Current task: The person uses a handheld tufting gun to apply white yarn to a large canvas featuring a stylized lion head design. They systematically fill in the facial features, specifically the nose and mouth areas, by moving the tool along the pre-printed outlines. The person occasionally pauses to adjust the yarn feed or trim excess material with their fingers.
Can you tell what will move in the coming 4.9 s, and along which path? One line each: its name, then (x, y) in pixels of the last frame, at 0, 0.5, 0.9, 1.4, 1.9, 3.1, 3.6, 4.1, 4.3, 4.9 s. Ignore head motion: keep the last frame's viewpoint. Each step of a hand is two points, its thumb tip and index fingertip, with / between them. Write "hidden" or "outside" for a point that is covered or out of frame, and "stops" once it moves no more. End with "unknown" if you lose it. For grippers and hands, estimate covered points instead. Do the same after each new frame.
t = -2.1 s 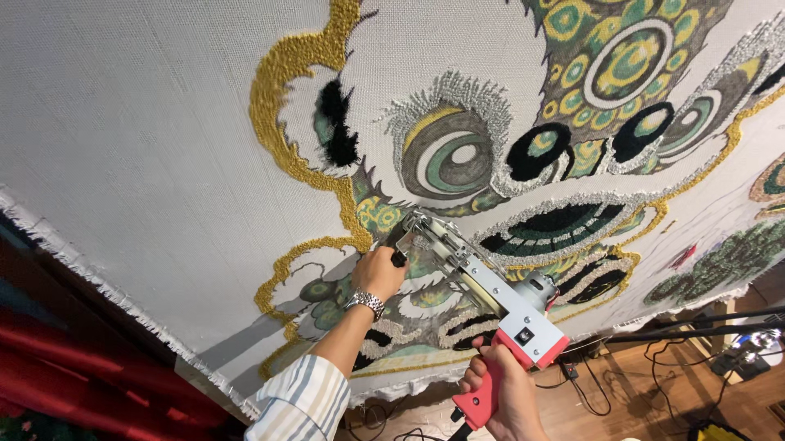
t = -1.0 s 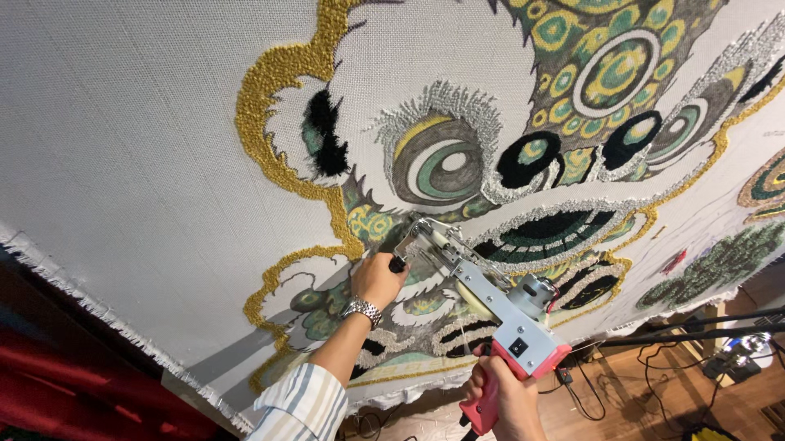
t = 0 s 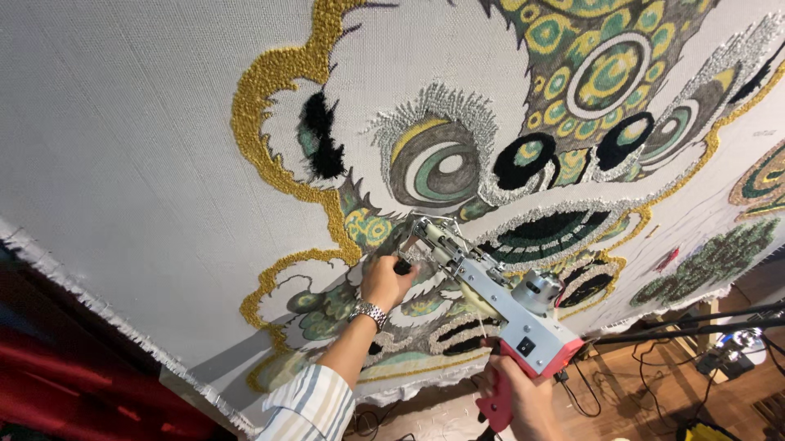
pink and silver tufting gun: (500, 300) (559, 304) (604, 275) (597, 243) (438, 226) (450, 301) (505, 319) (577, 342) (574, 330) (541, 317)
white yarn strand: hidden (488, 374) (506, 385) (530, 323) (584, 354) (453, 360) (474, 372) (523, 378) (510, 376) (504, 381)
left hand: (421, 266)/(402, 267) (480, 288)/(479, 290) (501, 277)/(503, 285) (483, 251)/(488, 264) (372, 264)/(379, 262) (404, 312)/(404, 310) (458, 322)/(460, 323) (510, 332)/(505, 337) (510, 327)/(505, 335) (483, 327)/(477, 325)
right hand: (494, 359)/(486, 344) (588, 370)/(579, 364) (683, 337)/(619, 317) (544, 363)/(556, 367) (781, 286)/(766, 296) outside/(751, 438) outside outside outside (591, 348)/(575, 342)

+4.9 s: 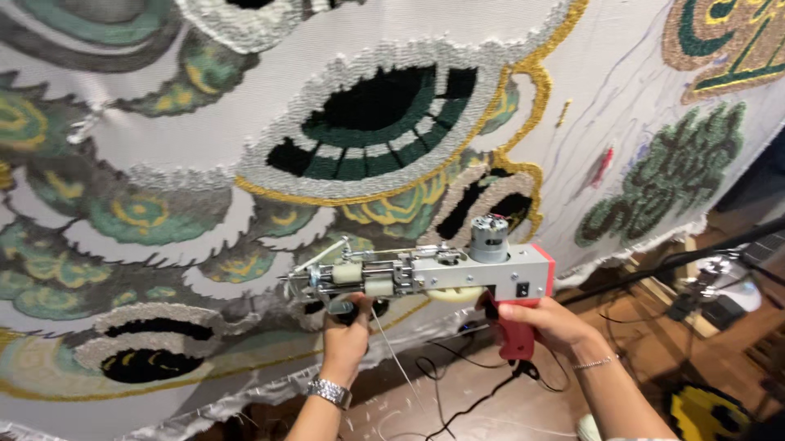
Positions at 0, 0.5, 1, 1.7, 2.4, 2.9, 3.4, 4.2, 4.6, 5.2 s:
pink and silver tufting gun: (444, 276) (435, 268) (401, 240) (404, 220) (443, 220) (428, 220) (432, 222) (433, 220) (420, 229) (401, 236)
white yarn strand: (399, 365) (344, 388) (324, 382) (285, 345) (328, 320) (315, 320) (320, 320) (314, 322) (303, 335) (286, 338)
left hand: (370, 296)/(368, 295) (351, 291)/(354, 295) (304, 279)/(308, 271) (265, 250)/(280, 246) (147, 90)/(116, 82) (142, 101)/(101, 81) (153, 109)/(106, 78) (114, 138)/(115, 121) (131, 161)/(124, 146) (126, 158)/(109, 134)
right hand: (505, 308)/(491, 305) (482, 293)/(459, 305) (461, 267)/(429, 289) (464, 284)/(432, 288) (491, 293)/(457, 291) (473, 291)/(444, 289) (477, 295)/(451, 292) (484, 296)/(456, 292) (468, 303)/(446, 295) (452, 311)/(444, 292)

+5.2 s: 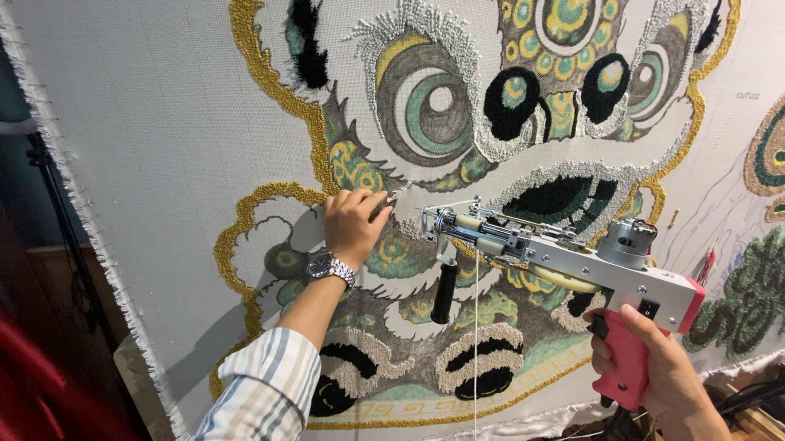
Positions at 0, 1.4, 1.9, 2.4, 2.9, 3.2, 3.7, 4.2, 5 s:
pink and silver tufting gun: (574, 265) (579, 271) (554, 264) (547, 253) (543, 258) (545, 260) (547, 252) (545, 249) (533, 245)
white yarn strand: (476, 343) (477, 349) (464, 358) (462, 355) (452, 352) (453, 349) (444, 346) stops
left hand: (390, 209)/(385, 194) (388, 193)/(385, 191) (464, 275)/(458, 256) (452, 274)/(456, 268) (457, 270)/(459, 265) (455, 268)/(459, 277) (449, 277)/(449, 284) (448, 256)/(453, 264) (440, 265)/(447, 271)
right hand: (628, 309)/(606, 307) (635, 316)/(602, 324) (599, 302)/(573, 317) (590, 292)/(574, 304) (582, 303)/(562, 313) (580, 308)/(556, 317) (579, 302)/(548, 314) (580, 298)/(546, 310) (566, 293)/(536, 307)

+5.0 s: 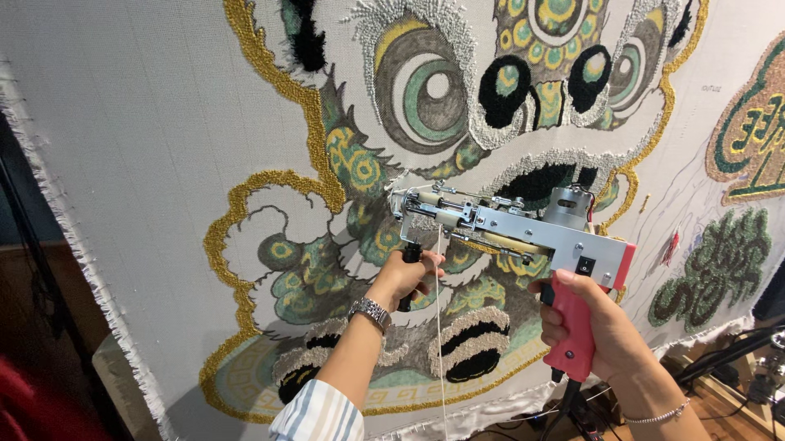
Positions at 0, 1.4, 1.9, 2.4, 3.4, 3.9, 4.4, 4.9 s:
pink and silver tufting gun: (527, 230) (489, 217) (490, 226) (483, 222) (497, 217) (502, 218) stops
white yarn strand: (439, 337) (421, 327) (430, 326) (426, 323) (447, 269) (445, 279) (427, 311) (442, 305)
left hand: (435, 255)/(441, 261) (417, 236)/(414, 244) (408, 238)/(390, 254) (388, 234)/(377, 239) (392, 226)/(380, 230) (393, 228)/(382, 230) stops
right hand: (566, 274)/(534, 290) (496, 259)/(486, 271) (501, 268)/(483, 284) (495, 262)/(478, 282) (504, 252)/(483, 270) (511, 252)/(493, 273) (517, 255)/(487, 271) (514, 254)/(494, 275)

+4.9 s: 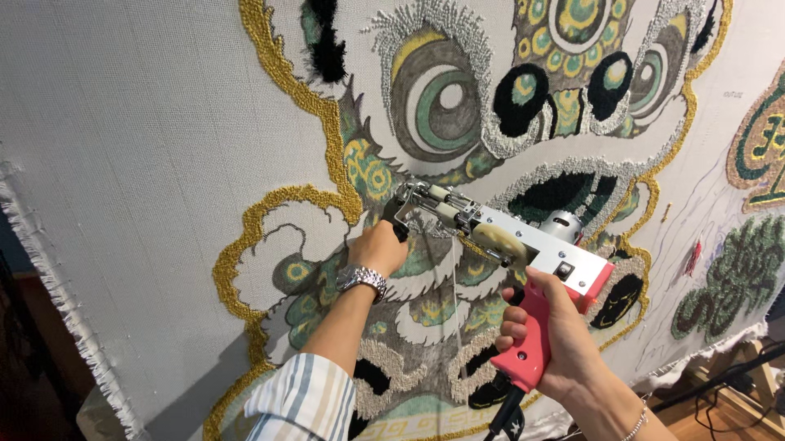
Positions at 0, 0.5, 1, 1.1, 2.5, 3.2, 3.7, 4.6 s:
pink and silver tufting gun: (518, 236) (517, 232) (519, 229) (519, 231) (544, 231) (595, 249) (553, 257) (529, 248)
white yarn strand: (457, 325) (450, 320) (473, 321) (481, 321) (463, 320) (481, 341) (452, 354) (441, 351)
left hand: (405, 243)/(391, 242) (409, 240)/(395, 240) (410, 238)/(400, 236) (410, 237)/(400, 236) (454, 241)/(447, 241) (489, 264)/(490, 269) (457, 279)/(463, 283) (446, 274)/(446, 282)
right hand: (531, 271)/(510, 292) (530, 270)/(511, 292) (531, 267)/(513, 291) (532, 269)/(511, 290) (560, 279)/(530, 294) (639, 300)/(586, 307) (594, 305)/(553, 315) (562, 294)/(532, 305)

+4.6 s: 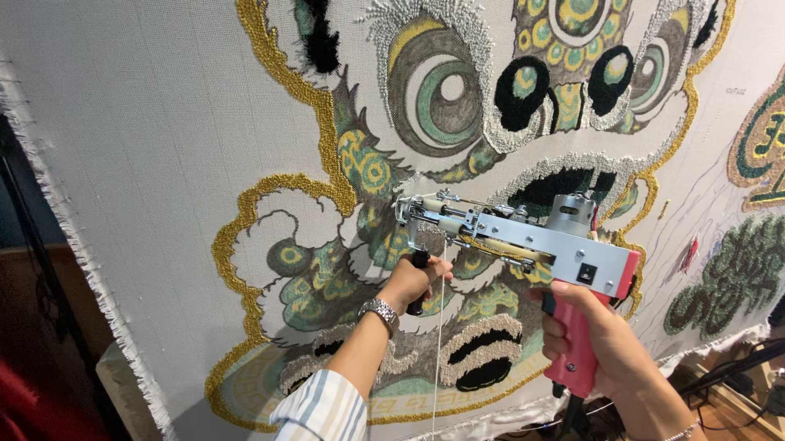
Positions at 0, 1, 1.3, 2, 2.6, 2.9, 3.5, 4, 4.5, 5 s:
pink and silver tufting gun: (530, 239) (502, 231) (501, 228) (508, 229) (514, 230) (527, 234) (568, 252) (582, 248) (545, 256) (541, 257)
white yarn strand: (439, 337) (428, 321) (426, 327) (434, 321) (432, 309) (439, 328) (467, 339) (468, 343) (445, 352) (441, 355)
left hand: (447, 263)/(447, 270) (414, 241)/(397, 248) (413, 238)/(403, 254) (409, 239)/(397, 247) (417, 239)/(401, 245) (445, 244)/(439, 246) (473, 256)/(461, 244) (478, 256)/(481, 258) (462, 272)/(459, 277) (453, 277)/(450, 284)
right hand: (559, 286)/(529, 296) (510, 271)/(501, 290) (508, 270)/(497, 289) (516, 269)/(492, 286) (526, 271)/(500, 287) (549, 278)/(514, 290) (606, 299)/(583, 314) (624, 305)/(580, 310) (585, 306)/(548, 317) (579, 306)/(540, 317)

